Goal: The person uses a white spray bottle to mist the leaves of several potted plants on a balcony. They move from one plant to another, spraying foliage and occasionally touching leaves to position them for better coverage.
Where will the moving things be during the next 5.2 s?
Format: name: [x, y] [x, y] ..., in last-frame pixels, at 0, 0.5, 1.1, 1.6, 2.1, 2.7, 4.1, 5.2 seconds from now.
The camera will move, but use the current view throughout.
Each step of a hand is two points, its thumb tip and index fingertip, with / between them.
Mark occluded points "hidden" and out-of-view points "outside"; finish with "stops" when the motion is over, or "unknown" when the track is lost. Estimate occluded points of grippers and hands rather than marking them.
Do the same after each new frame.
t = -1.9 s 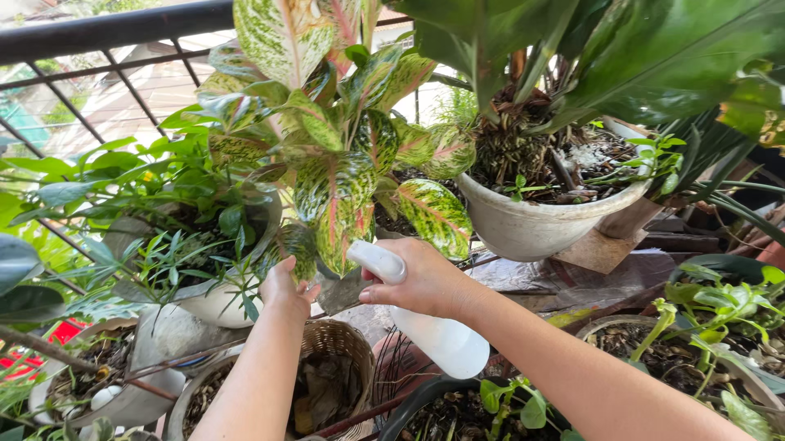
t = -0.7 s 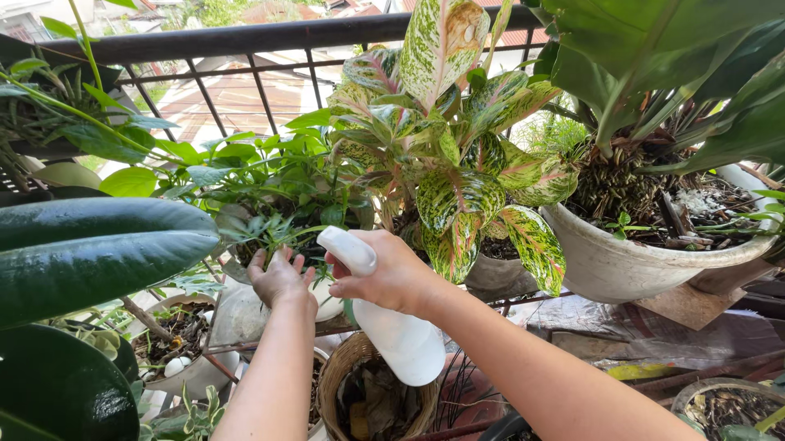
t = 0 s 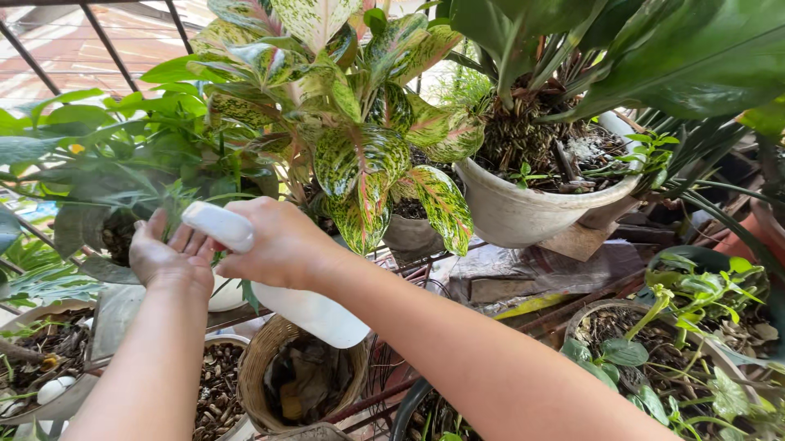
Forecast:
white spray bottle: [294, 299] [333, 294] [378, 246] [417, 214] [426, 225] [454, 191] [447, 237] [467, 278]
left hand: [138, 223]/[161, 210] [174, 186]/[196, 175] [181, 105]/[208, 114] [224, 70]/[236, 84] [264, 116]/[274, 112] [264, 135]/[275, 134] [282, 155]/[279, 157] [284, 159]/[293, 167]
right hand: [218, 275]/[218, 243] [268, 270]/[270, 243] [326, 204]/[325, 167] [362, 160]/[363, 128] [361, 181]/[366, 157] [413, 118]/[425, 108] [403, 180]/[409, 164] [415, 223]/[422, 216]

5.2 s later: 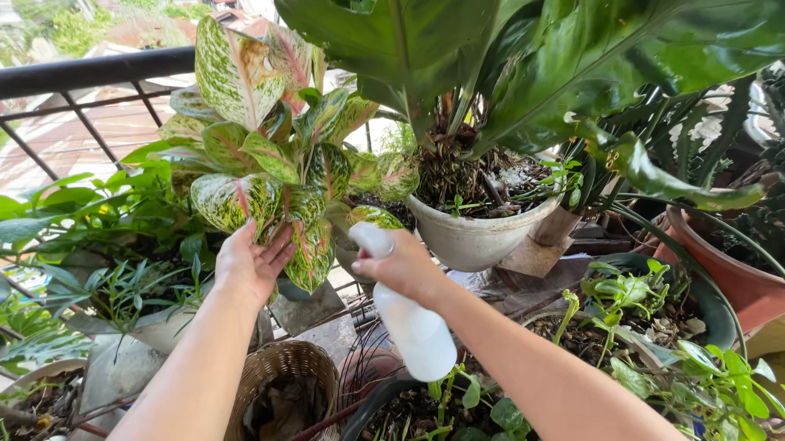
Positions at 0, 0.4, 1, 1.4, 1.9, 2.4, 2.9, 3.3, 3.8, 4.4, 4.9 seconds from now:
white spray bottle: [407, 315] [403, 309] [392, 422] outside outside outside outside outside outside outside outside
left hand: [250, 223]/[260, 229] [256, 232]/[266, 229] [242, 398]/[280, 371] outside outside outside outside outside outside outside outside
right hand: [358, 269]/[366, 263] [350, 263]/[361, 255] [329, 380]/[319, 337] outside outside outside outside outside outside outside outside

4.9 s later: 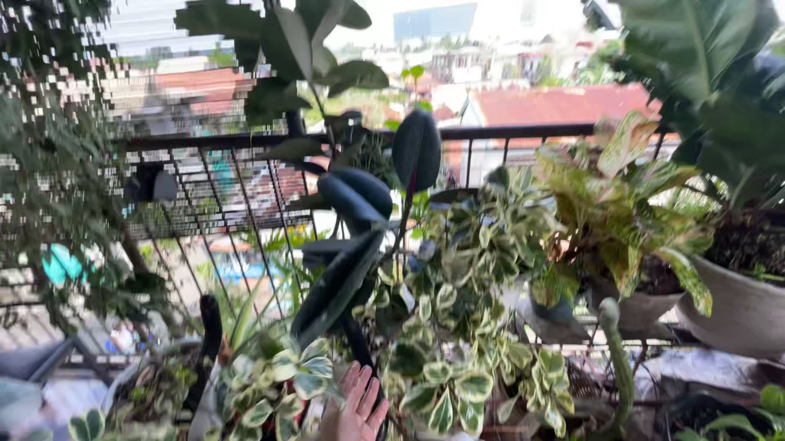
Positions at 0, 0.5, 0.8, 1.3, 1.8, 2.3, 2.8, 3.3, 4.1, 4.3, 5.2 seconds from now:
white spray bottle: outside [536, 340] [532, 328] [554, 410] outside outside outside outside outside outside outside
left hand: [353, 378]/[356, 364] [378, 300]/[365, 293] [371, 308]/[356, 303] [402, 308]/[410, 294] [394, 332]/[404, 314] [425, 350]/[423, 321] [430, 354]/[428, 327] [426, 360]/[423, 330] [438, 396]/[454, 386] [439, 399]/[453, 387] outside/[513, 434]
right hand: [450, 426]/[458, 408] [493, 321]/[504, 316] [496, 296]/[503, 288] [505, 372]/[510, 349] outside/[505, 421] outside/[535, 428] outside outside outside outside outside

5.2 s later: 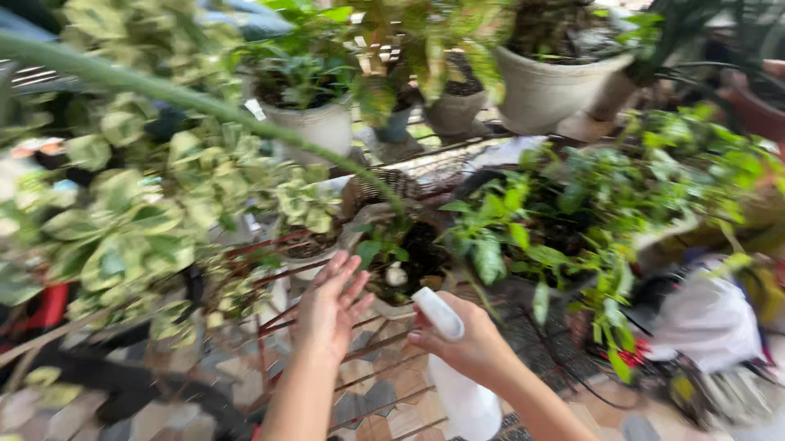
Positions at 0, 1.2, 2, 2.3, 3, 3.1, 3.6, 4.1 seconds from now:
white spray bottle: [456, 377] outside outside outside outside outside outside outside
left hand: [344, 271]/[345, 254] outside outside outside outside outside outside outside
right hand: [411, 340]/[421, 320] outside/[116, 440] outside outside outside outside outside/[144, 423] outside/[152, 405]

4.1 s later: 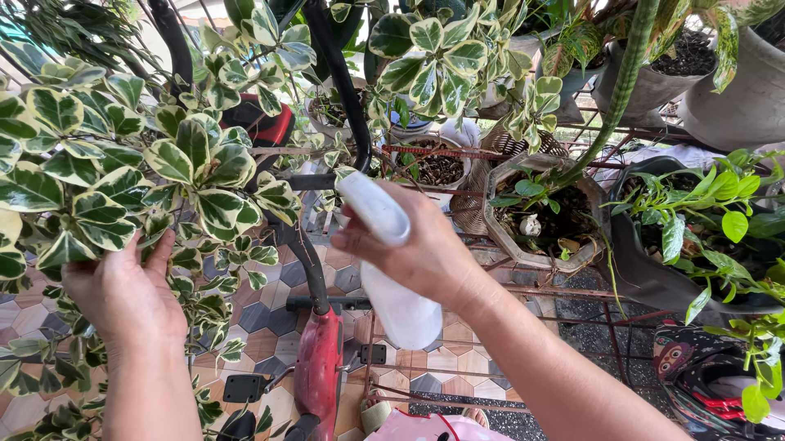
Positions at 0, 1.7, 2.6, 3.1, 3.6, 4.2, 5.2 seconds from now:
white spray bottle: [395, 284] [393, 310] [347, 307] [356, 295] [376, 288] [370, 312] [404, 288]
right hand: [332, 242]/[353, 222] [329, 279]/[344, 232] [262, 286]/[291, 255] [283, 265]/[297, 212] [305, 250]/[322, 202] [294, 289]/[307, 242] [342, 235]/[369, 220]

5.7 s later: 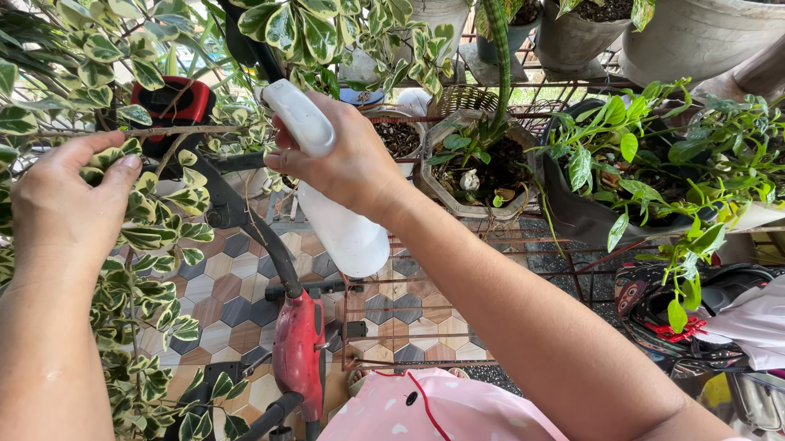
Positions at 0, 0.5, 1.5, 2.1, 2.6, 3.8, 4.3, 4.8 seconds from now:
white spray bottle: [331, 206] [325, 241] [251, 294] [226, 301] [220, 295] [204, 323] [153, 283] [153, 277]
left hand: [134, 161]/[114, 138] [133, 160]/[108, 133] [50, 197]/[37, 179] unknown
right hand: [266, 163]/[283, 130] [243, 209]/[259, 175] [150, 299]/[150, 249] [119, 281]/[116, 222] [108, 296]/[119, 242] [90, 341]/[106, 288] [6, 282]/[25, 222] outside/[32, 233]

